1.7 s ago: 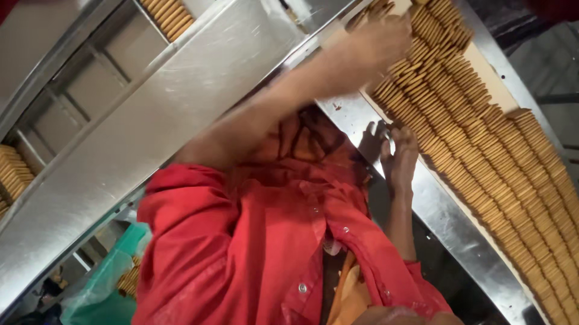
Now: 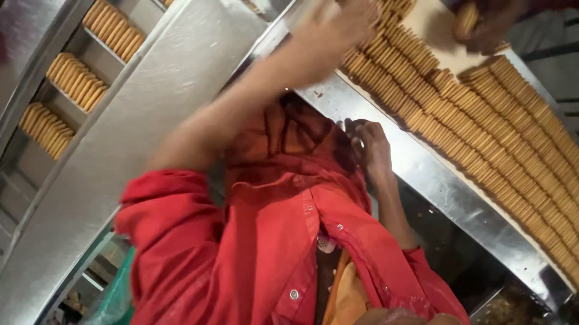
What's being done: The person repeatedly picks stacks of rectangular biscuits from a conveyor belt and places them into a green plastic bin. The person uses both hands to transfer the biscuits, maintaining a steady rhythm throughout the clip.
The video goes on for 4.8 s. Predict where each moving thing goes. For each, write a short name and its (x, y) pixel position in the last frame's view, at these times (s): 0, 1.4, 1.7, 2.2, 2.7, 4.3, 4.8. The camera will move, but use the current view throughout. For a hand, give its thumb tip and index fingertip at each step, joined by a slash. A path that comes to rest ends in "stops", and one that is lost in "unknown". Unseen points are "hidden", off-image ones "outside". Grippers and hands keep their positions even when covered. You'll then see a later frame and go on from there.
stack of biscuits: hidden (332, 84) (314, 83) outside hidden hidden hidden
stack of biscuits: hidden (364, 107) (337, 82) hidden hidden hidden hidden
stack of biscuits: hidden hidden hidden hidden hidden (305, 34) outside
left hand: (345, 57)/(373, 36) (323, 89)/(332, 60) (325, 98)/(325, 59) outside outside (312, 47)/(312, 12) outside
right hand: (354, 137)/(351, 124) (377, 128)/(381, 106) (331, 93)/(345, 63) unknown

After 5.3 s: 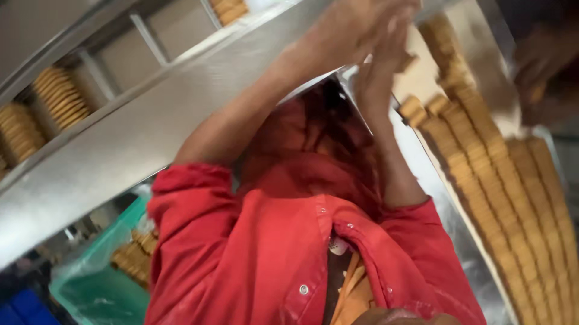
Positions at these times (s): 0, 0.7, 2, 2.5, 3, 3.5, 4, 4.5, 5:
stack of biscuits: hidden (402, 115) (209, 34) (191, 51) hidden hidden hidden hidden hidden
stack of biscuits: hidden (434, 143) (321, 55) outside hidden hidden hidden hidden hidden
stack of biscuits: hidden hidden hidden hidden hidden (405, 90) (368, 87) (311, 17) (228, 12)
stack of biscuits: hidden hidden hidden hidden hidden (429, 119) (392, 94) (385, 49) hidden
right hand: (363, 56)/(387, 27) (426, 163)/(450, 146) (309, 80)/(317, 35) (239, 4)/outside (310, 136)/(316, 112) (433, 130)/(445, 121) (370, 105)/(391, 78) (360, 73)/(394, 24) outside

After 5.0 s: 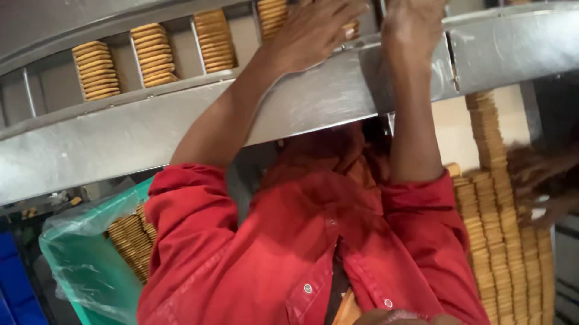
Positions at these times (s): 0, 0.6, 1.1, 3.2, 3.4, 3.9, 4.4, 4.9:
stack of biscuits: hidden (448, 158) (431, 166) (234, 40) (269, 22) hidden hidden hidden
stack of biscuits: hidden (463, 188) (441, 195) hidden hidden hidden hidden hidden
stack of biscuits: hidden hidden hidden hidden hidden (464, 148) (421, 137) (326, 60)
stack of biscuits: hidden hidden hidden hidden hidden (474, 175) (441, 150) (421, 71)
left hand: (351, 33)/(365, 5) (409, 153)/(437, 131) (404, 154)/(437, 150) (244, 65)/(250, 23) (323, 135)/(342, 100) (448, 156)/(484, 142) (414, 150)/(441, 126) (325, 69)/(351, 43)
right hand: outside (407, 192)/(439, 179) (445, 216)/(461, 199) (458, 20)/(464, 18) (388, 96)/(408, 70) (462, 193)/(483, 184) (419, 152)/(443, 134) (394, 90)/(432, 56)

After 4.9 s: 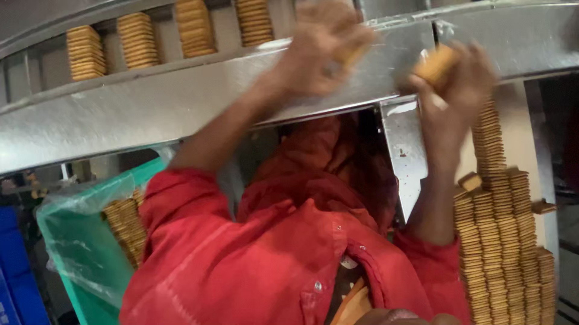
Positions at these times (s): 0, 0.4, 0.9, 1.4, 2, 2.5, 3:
stack of biscuits: (348, 52) (218, 21) (196, 34) hidden hidden hidden hidden
stack of biscuits: (438, 69) (410, 8) hidden hidden hidden hidden hidden
stack of biscuits: hidden hidden hidden (474, 184) (443, 185) (418, 80) (233, 32)
stack of biscuits: hidden hidden hidden (482, 218) (456, 204) (450, 123) (428, 12)
left hand: (346, 62)/(374, 37) (219, 42)/(216, 5) (213, 45)/(212, 25) (428, 190)/(467, 173) (429, 198)/(459, 184) (426, 112)/(441, 100) (248, 52)/(250, 33)
right hand: (411, 86)/(450, 54) outside (439, 85)/(459, 61) (436, 216)/(477, 215) (433, 205)/(466, 197) (416, 136)/(470, 109) (445, 8)/(442, 10)

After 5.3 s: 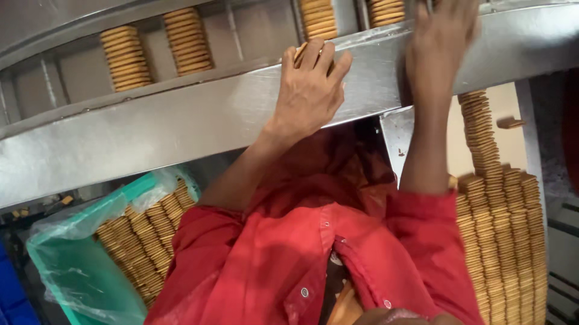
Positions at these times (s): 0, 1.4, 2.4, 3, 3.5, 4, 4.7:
stack of biscuits: (312, 56) (297, 40) hidden hidden hidden hidden hidden
stack of biscuits: hidden hidden (395, 171) (317, 94) (176, 44) hidden hidden
stack of biscuits: hidden hidden (408, 198) (406, 141) (225, 50) hidden hidden
left hand: (341, 85)/(346, 56) (272, 62)/(283, 46) (379, 168)/(410, 160) (315, 105)/(331, 82) (188, 60)/(186, 45) unknown
right hand: (422, 16)/outside (306, 89)/(315, 57) (400, 217)/(426, 200) (385, 149)/(413, 127) (226, 66)/(235, 22) (348, 87)/(356, 72) (443, 208)/(471, 200)

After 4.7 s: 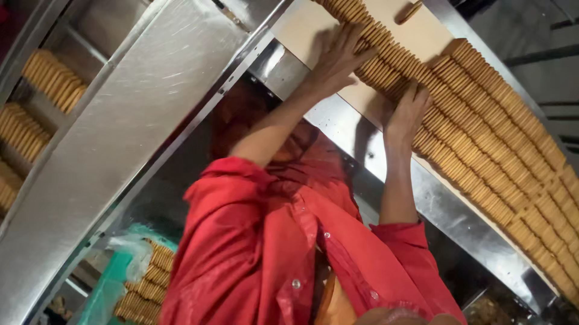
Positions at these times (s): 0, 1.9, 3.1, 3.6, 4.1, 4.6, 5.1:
stack of biscuits: hidden hidden (315, 111) (135, 94) (8, 141) (10, 148) hidden
stack of biscuits: hidden hidden (340, 127) (254, 113) (89, 44) hidden hidden
left hand: (357, 84)/(377, 51) (45, 113)/(5, 73) (328, 134)/(338, 107) (165, 102)/(158, 91) (27, 150)/(4, 138) (49, 161)/(22, 131) (313, 123)/(331, 88)
right hand: (393, 104)/(411, 81) (178, 24)/(171, 7) (341, 148)/(344, 113) (245, 131)/(246, 92) (96, 62)/(80, 25) (225, 118)/(213, 88) (379, 133)/(402, 113)

